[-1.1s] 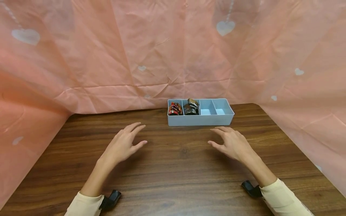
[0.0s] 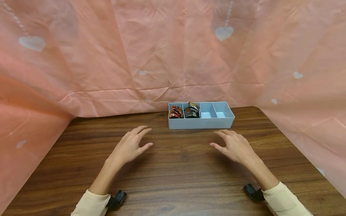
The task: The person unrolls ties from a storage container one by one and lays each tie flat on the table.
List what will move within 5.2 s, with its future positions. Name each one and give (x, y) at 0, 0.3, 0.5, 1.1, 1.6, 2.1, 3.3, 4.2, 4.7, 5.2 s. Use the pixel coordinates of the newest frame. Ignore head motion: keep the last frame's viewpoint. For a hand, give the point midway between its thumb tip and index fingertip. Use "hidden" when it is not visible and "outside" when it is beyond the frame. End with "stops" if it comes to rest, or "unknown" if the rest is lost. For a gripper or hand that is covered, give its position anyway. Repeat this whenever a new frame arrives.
left hand: (155, 136) (154, 136) (153, 136) (156, 134) (162, 132) (167, 129) (168, 125) (170, 123) (173, 120) (174, 118)
right hand: (216, 138) (215, 138) (215, 137) (215, 136) (214, 140) (212, 140) (207, 138) stops

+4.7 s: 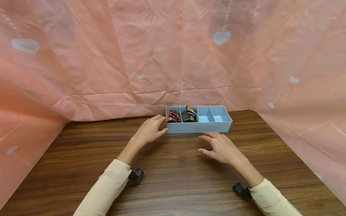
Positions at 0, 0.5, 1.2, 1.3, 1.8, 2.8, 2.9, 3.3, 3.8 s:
left hand: (171, 123) (172, 122) (171, 121) (171, 120) (174, 119) (174, 116) (175, 116) (176, 115) (178, 115)

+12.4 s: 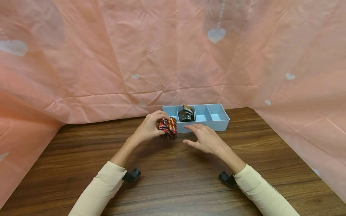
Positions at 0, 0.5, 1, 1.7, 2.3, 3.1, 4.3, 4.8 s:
red plaid tie: (168, 128) (167, 131) (167, 133) (169, 137) (169, 138) stops
left hand: (171, 126) (170, 129) (171, 131) (172, 135) (173, 136) stops
right hand: (187, 133) (185, 132) (185, 132) (185, 134) (184, 136) (182, 135) stops

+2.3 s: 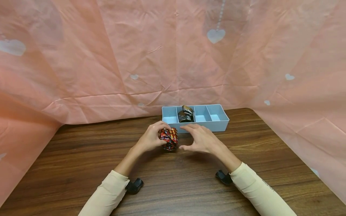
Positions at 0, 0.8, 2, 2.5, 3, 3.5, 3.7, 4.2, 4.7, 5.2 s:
right hand: (183, 137) (182, 135) (180, 135) (179, 135) (179, 134) (178, 133) (176, 134) (174, 136) (171, 138) (171, 138)

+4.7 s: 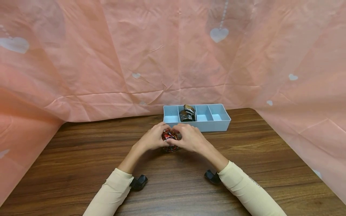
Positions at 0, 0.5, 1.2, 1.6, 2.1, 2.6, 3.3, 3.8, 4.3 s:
right hand: (173, 138) (173, 138) (172, 133) (175, 129) (178, 131) (181, 129) (186, 129) (188, 130) (189, 131)

